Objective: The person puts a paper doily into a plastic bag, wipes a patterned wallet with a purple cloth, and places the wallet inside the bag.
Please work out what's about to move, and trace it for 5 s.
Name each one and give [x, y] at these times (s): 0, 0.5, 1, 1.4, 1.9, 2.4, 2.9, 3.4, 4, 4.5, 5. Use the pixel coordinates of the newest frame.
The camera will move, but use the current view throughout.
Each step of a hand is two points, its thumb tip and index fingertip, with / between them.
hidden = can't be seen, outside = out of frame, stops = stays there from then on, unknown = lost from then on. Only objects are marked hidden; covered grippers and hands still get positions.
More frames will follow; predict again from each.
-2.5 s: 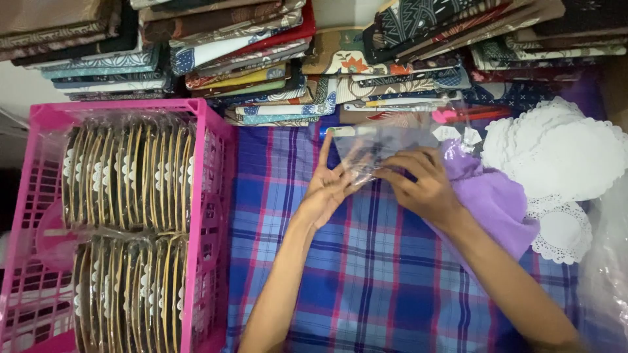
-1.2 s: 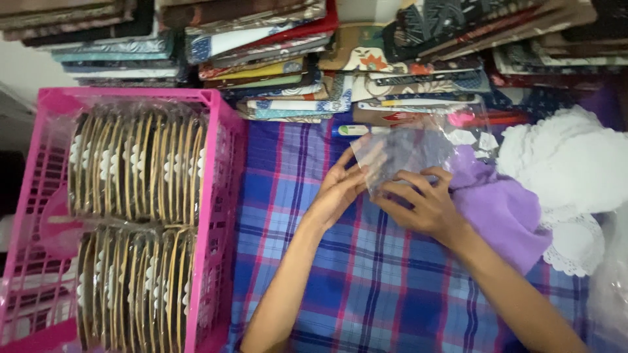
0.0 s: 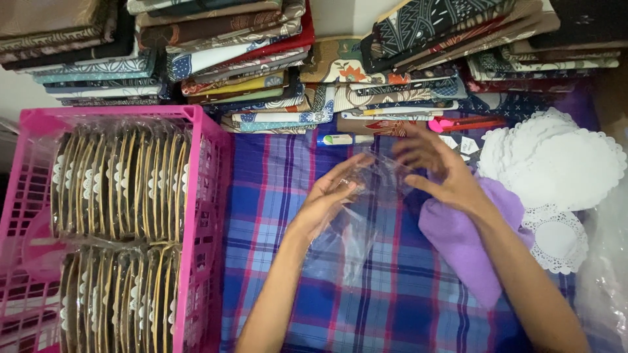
clear plastic bag: [351, 221] [366, 223] [362, 231] [370, 226] [370, 237] [373, 241] [370, 232] [379, 207] [381, 219] [372, 223] [375, 221]
small white paper doily: hidden hidden hidden hidden hidden hidden hidden hidden [483, 156] [386, 186] [386, 187]
left hand: [358, 183]/[362, 154] [366, 196]/[361, 150] [369, 200]/[359, 148] [374, 196]/[370, 159] [378, 200]/[384, 180] [380, 204]/[387, 186] [377, 197]/[385, 184] [367, 184]/[356, 162] [367, 188]/[363, 156] [366, 189]/[366, 181] [352, 181]/[360, 184]
right hand: [402, 180]/[406, 123] [396, 195]/[386, 146] [396, 191]/[388, 162] [396, 184]/[392, 154] [398, 186]/[390, 172] [392, 187]/[391, 174] [393, 179]/[394, 161] [553, 181]/[540, 146] [505, 146]/[517, 125] [397, 174]/[401, 163] [399, 173]/[403, 162]

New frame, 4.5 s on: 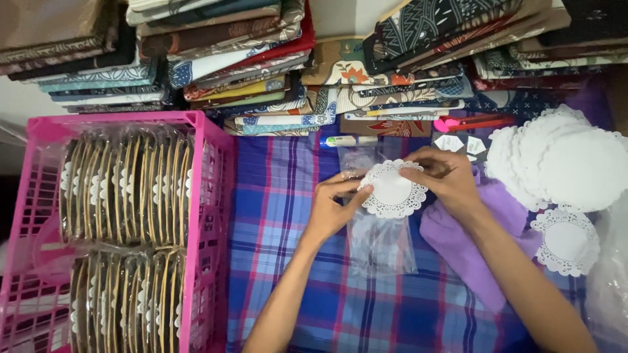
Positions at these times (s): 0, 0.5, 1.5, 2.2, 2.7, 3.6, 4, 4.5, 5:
clear plastic bag: [379, 226] [382, 224] [381, 222] [378, 223] [374, 222] [372, 225] [379, 221] [394, 206] [390, 206]
small white paper doily: [392, 188] [393, 189] [396, 184] [391, 179] [437, 135] [405, 163] [413, 154] [408, 160] [398, 175]
left hand: [372, 191]/[373, 183] [359, 182]/[366, 186] [367, 181]/[372, 187] [360, 181]/[362, 177] [374, 197]/[340, 139] [376, 196]/[352, 142] [380, 197]/[352, 144] [381, 202]/[379, 176] [379, 198]/[380, 181]
right hand: [405, 175]/[409, 164] [406, 174]/[410, 163] [411, 170]/[415, 157] [416, 160]/[413, 148] [453, 127]/[454, 112] [408, 199]/[423, 138] [407, 178]/[436, 126] [437, 151]/[441, 124] [408, 172]/[446, 114]

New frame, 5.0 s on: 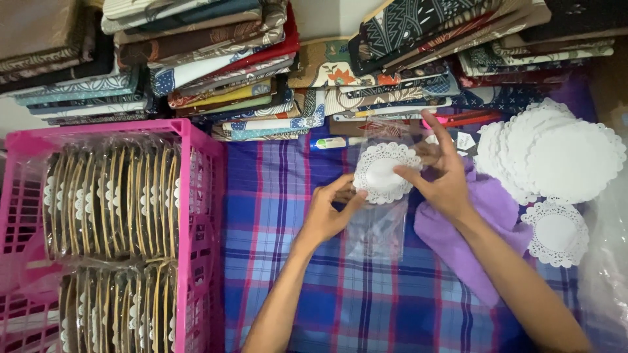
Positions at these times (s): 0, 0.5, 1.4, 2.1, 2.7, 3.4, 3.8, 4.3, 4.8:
clear plastic bag: [381, 204] [377, 202] [371, 205] [371, 202] [371, 212] [373, 260] stops
small white paper doily: [387, 173] [389, 177] [380, 184] [374, 190] [369, 203] [373, 198] stops
black and white patterned wallet: [416, 27] [416, 27] [416, 27] [416, 27] [416, 27] [416, 27] outside [339, 194] [337, 199]
left hand: [370, 196]/[369, 179] [363, 192]/[360, 169] [363, 193]/[362, 173] [360, 189]/[349, 154] [333, 175]/[324, 151] [338, 179]/[344, 167] [289, 186]/[311, 157] [278, 169]/[357, 147] [297, 175]/[344, 158]
right hand: [397, 169]/[431, 109] [390, 173]/[422, 110] [378, 199]/[405, 124] [392, 182]/[407, 130] [379, 190]/[382, 168] [410, 53]/[422, 10] [419, 23]/outside [378, 243]/[361, 218] [456, 228]/[451, 190]

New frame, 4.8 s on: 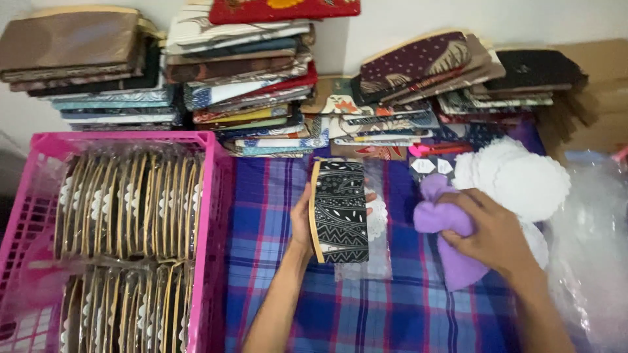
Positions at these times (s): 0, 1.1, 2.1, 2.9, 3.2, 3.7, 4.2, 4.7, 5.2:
black and white patterned wallet: [339, 211] [334, 200] [350, 215] [340, 221] [343, 216] [339, 206] [346, 222] [331, 199] [347, 216]
purple cloth: [453, 230] [359, 232] [398, 200] [407, 196] [401, 196] [374, 240] [388, 209] [364, 257] [390, 199]
left hand: [311, 183]/[351, 172] [296, 177]/[341, 167] [326, 179]/[345, 194] [318, 182]/[343, 200] [333, 195]/[338, 193] [329, 184]/[332, 198] [345, 193]/[343, 203] [322, 180]/[332, 192] [341, 190]/[346, 190]
right hand: [446, 236]/[442, 203] [350, 265]/[343, 247] [395, 213]/[377, 168] [392, 197]/[390, 146] [391, 198]/[372, 169] [393, 233]/[341, 233] [391, 206]/[364, 196] [371, 269]/[335, 251] [386, 197]/[367, 180]

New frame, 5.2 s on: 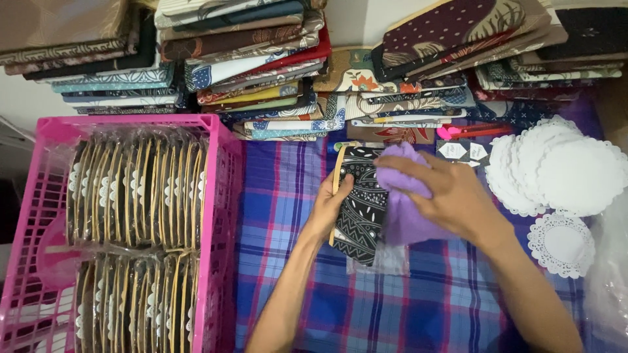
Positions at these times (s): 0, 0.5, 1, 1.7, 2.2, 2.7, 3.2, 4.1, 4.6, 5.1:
black and white patterned wallet: [359, 204] [353, 191] [359, 206] [341, 159] [328, 167] [325, 162] [366, 176] [387, 209] [370, 206] [360, 184]
purple cloth: [407, 194] [393, 263] [415, 191] [419, 187] [403, 217] [396, 218] [472, 173] [455, 173] [433, 201] [395, 190]
left hand: [351, 179]/[357, 179] [339, 171]/[347, 178] [352, 181]/[359, 184] [330, 169]/[333, 158] [351, 189]/[345, 173] [350, 181]/[340, 168] [377, 208]/[360, 165] [367, 189]/[375, 181] [360, 183]/[368, 183] [348, 172]/[350, 166]
right hand: [402, 188]/[380, 170] [391, 259]/[352, 239] [406, 192]/[393, 162] [411, 180]/[407, 139] [395, 212]/[371, 193] [388, 214]/[364, 193] [469, 168]/[458, 129] [457, 189]/[426, 144] [408, 225]/[408, 188] [372, 208]/[368, 182]

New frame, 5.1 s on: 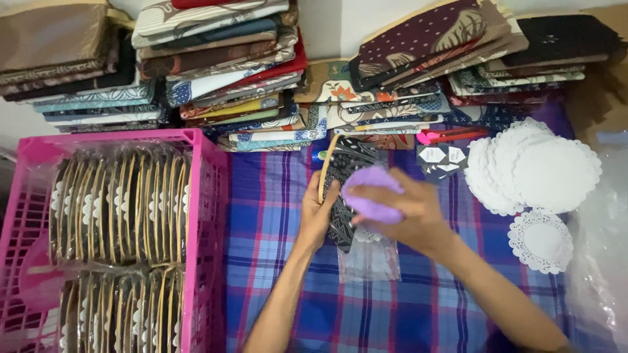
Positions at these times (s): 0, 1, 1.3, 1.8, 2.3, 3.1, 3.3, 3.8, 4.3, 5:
black and white patterned wallet: [345, 191] [352, 195] [333, 173] [348, 192] [349, 185] [331, 179] [325, 173] [325, 170] [367, 207] [359, 188]
purple cloth: [375, 196] [394, 191] [359, 217] [377, 212] [373, 199] [398, 188] [376, 203] [392, 202] [375, 178] [390, 202]
left hand: [333, 181]/[336, 175] [344, 184]/[340, 175] [316, 176]/[318, 170] [335, 182]/[338, 172] [333, 179]/[332, 171] [348, 206]/[336, 183] [342, 194]/[332, 182] [342, 188]/[337, 183] [345, 199]/[344, 225] [335, 188]/[333, 217]
right hand: [354, 214]/[349, 190] [377, 183]/[373, 175] [343, 230]/[328, 208] [370, 214]/[360, 204] [354, 200]/[358, 199] [381, 190]/[369, 170] [357, 206]/[353, 187] [377, 202]/[367, 190] [372, 190]/[354, 180] [402, 215]/[369, 197]

